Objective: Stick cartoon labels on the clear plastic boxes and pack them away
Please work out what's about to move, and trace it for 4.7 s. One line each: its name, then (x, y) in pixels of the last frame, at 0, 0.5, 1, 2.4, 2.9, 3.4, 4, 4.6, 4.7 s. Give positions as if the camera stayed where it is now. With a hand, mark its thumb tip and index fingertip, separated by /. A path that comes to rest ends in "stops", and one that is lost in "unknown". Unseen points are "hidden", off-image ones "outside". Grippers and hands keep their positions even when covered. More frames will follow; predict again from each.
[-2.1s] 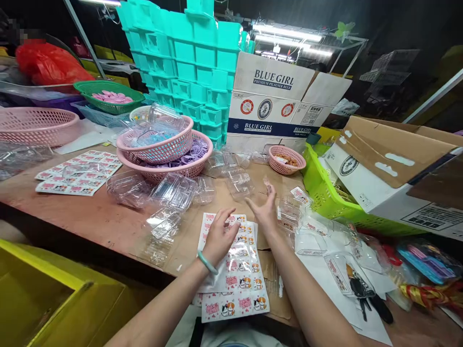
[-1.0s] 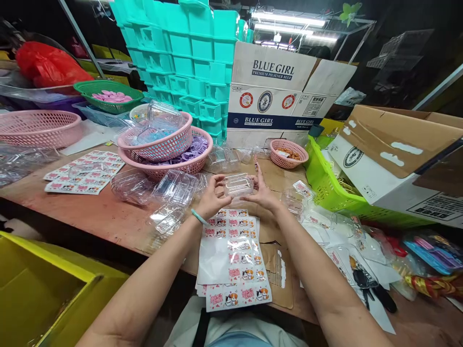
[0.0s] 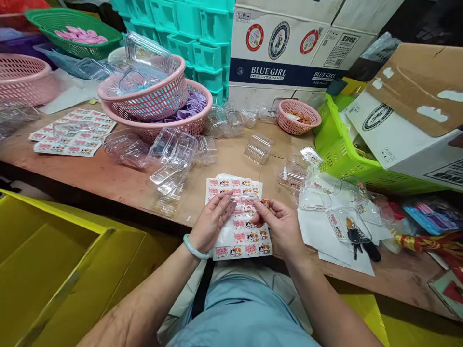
clear plastic box: (242, 200) (240, 206) (238, 205) (306, 216) stops
cartoon label: (259, 203) (248, 206) (247, 206) hidden hidden hidden hidden hidden hidden
cartoon label: hidden hidden hidden hidden hidden hidden (232, 202) (234, 199) (242, 196)
left hand: (229, 197)/(232, 193) (229, 199)/(233, 194) (237, 208)/(234, 195) (220, 197)/(213, 187) (226, 215)/(215, 192) (228, 214)/(217, 189) (228, 212)/(217, 189) (227, 213)/(216, 188) (222, 214)/(213, 190)
right hand: (255, 204)/(254, 211) (247, 209)/(249, 217) (244, 206)/(246, 215) (245, 219)/(242, 203) (226, 214)/(222, 200) (231, 211)/(224, 201) (236, 203)/(232, 202) (237, 201)/(233, 198) (249, 192)/(245, 191)

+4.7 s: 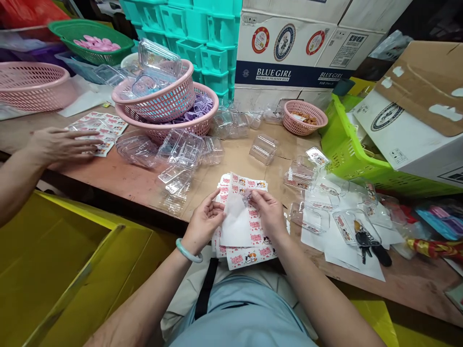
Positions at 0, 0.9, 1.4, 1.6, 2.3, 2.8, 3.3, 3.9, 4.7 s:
clear plastic box: (264, 148) (264, 148) (250, 149) (239, 153) (244, 195) (247, 207) (246, 207) (248, 206) (328, 197)
cartoon label: (247, 196) (290, 136) (276, 134) (273, 137) (287, 154) (252, 206) (250, 207) (253, 207) hidden
left hand: (227, 212)/(218, 189) (246, 187)/(244, 180) (256, 164)/(245, 137) (243, 156)/(230, 146) (230, 194)/(235, 187) (236, 200)/(242, 194) (235, 199)/(242, 195) (243, 205)/(243, 196) (254, 212)/(253, 190)
right hand: (254, 192)/(250, 190) (270, 149)/(283, 139) (249, 157)/(277, 135) (243, 170)/(276, 137) (269, 161)/(282, 149) (253, 205)/(253, 207) (251, 205)/(251, 208) (250, 205)/(252, 210) (319, 212)/(334, 189)

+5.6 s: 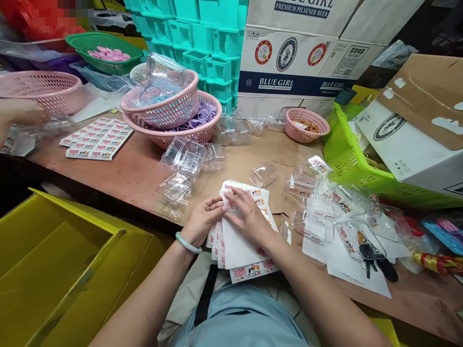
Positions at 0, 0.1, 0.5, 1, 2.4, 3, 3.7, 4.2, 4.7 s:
clear plastic box: (263, 174) (263, 174) (263, 174) (263, 174) (263, 174) (263, 174) (263, 174) (263, 174) (252, 201)
cartoon label: hidden hidden hidden hidden (243, 201) (245, 201) (275, 187) (297, 178) (257, 158)
left hand: (229, 207)/(226, 197) (230, 206)/(227, 197) (235, 211)/(225, 187) (235, 213)/(223, 188) (238, 213)/(227, 190) (241, 216)/(232, 189) (251, 200)/(258, 197) (257, 175)/(254, 169) (237, 168)/(256, 179)
right hand: (226, 213)/(224, 195) (225, 214)/(223, 196) (233, 209)/(231, 200) (248, 198)/(243, 197) (237, 212)/(235, 206) (242, 208)/(238, 204) (252, 213)/(248, 199) (285, 178)/(293, 168) (274, 212)/(261, 156)

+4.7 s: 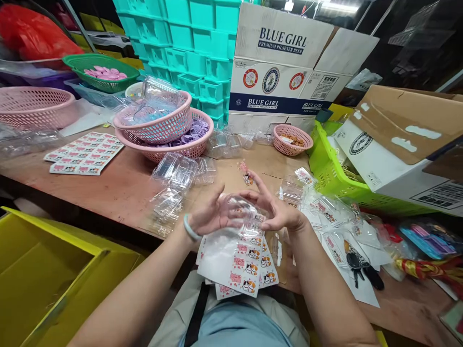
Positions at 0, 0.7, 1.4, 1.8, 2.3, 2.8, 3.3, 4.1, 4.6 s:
clear plastic box: (242, 214) (238, 218) (239, 222) (239, 222) (247, 215) (265, 176) stops
half-used cartoon sticker sheet: (231, 253) (231, 253) (231, 253) (231, 253) (231, 253) (236, 249) (234, 246) (230, 233) (236, 246)
cartoon label: (245, 173) (247, 209) (243, 222) (243, 221) (249, 214) (265, 177) stops
left hand: (226, 183)/(245, 193) (232, 216)/(234, 207) (230, 218)/(233, 207) (231, 220)/(233, 208) (241, 224)/(240, 208) (228, 218)/(218, 206) (225, 216)/(224, 197) (229, 197)/(225, 199) (235, 209)/(233, 199)
right hand: (261, 226)/(249, 171) (251, 205)/(250, 207) (244, 217)/(244, 220) (243, 218)/(243, 221) (249, 224)/(259, 197) (266, 181)/(271, 164) (235, 216)/(236, 214) (237, 196)/(236, 193) (231, 209)/(229, 197)

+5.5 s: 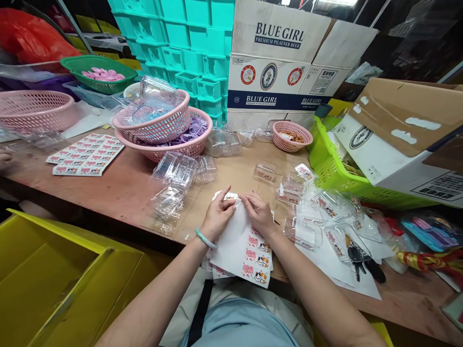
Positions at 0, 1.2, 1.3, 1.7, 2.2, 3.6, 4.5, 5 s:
clear plastic box: (246, 138) (246, 138) (246, 138) (246, 138) (249, 136) (236, 208) (248, 209) (301, 176)
half-used cartoon sticker sheet: (242, 243) (225, 228) (229, 223) (229, 223) (229, 223) (229, 223) (229, 223) (227, 217)
cartoon label: (233, 198) (248, 196) (249, 196) (255, 139) (263, 135) (241, 204) (250, 213) (301, 173)
left hand: (241, 206)/(229, 186) (245, 192)/(247, 195) (245, 190)/(245, 192) (235, 186)/(235, 184) (236, 185)/(238, 183) (230, 199)/(236, 196) (244, 208)/(246, 197) (221, 196)/(214, 197)
right hand: (242, 200)/(236, 198) (246, 203)/(245, 189) (247, 198)/(252, 184) (240, 141)/(254, 142) (238, 143)/(261, 134) (237, 203)/(245, 212) (261, 212)/(255, 200) (293, 176)/(298, 167)

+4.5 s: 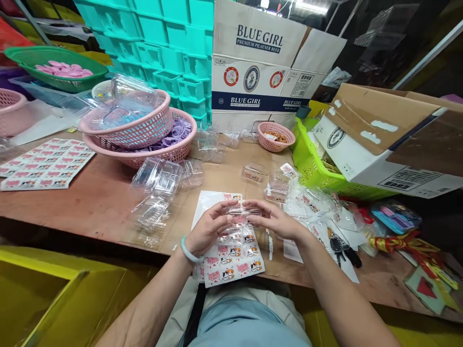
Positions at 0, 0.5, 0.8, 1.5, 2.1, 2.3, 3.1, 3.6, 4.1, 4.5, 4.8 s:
clear plastic box: (237, 212) (287, 175) stops
clear plastic box: hidden (210, 151) (210, 151) (210, 151) (210, 151) (210, 151) (208, 144) (222, 166) (226, 199) (229, 213) (228, 214)
half-used cartoon sticker sheet: (219, 227) (217, 223) (227, 234) (237, 240) (212, 234) stops
cartoon label: (239, 216) (287, 173) stops
cartoon label: hidden hidden hidden (224, 206) (258, 184) (256, 178) (248, 160) (244, 151) (257, 184) (245, 206) (243, 211)
left hand: (233, 213)/(235, 200) (209, 200)/(203, 202) (212, 206)/(219, 199) (220, 211)/(223, 206) (220, 208)/(217, 193) (234, 198)/(238, 198) (223, 203)/(221, 190) (223, 174)/(228, 155) (217, 196)/(217, 192) (222, 211)/(226, 202) (221, 210)/(227, 203)
right hand: (250, 216)/(244, 203) (279, 176)/(283, 168) (222, 214)/(226, 194) (226, 209)/(223, 207) (257, 190)/(254, 184) (232, 208)/(233, 189) (214, 159)/(221, 131) (230, 170)/(243, 145) (248, 185)/(246, 186) (243, 206)/(243, 213) (237, 213)/(238, 215)

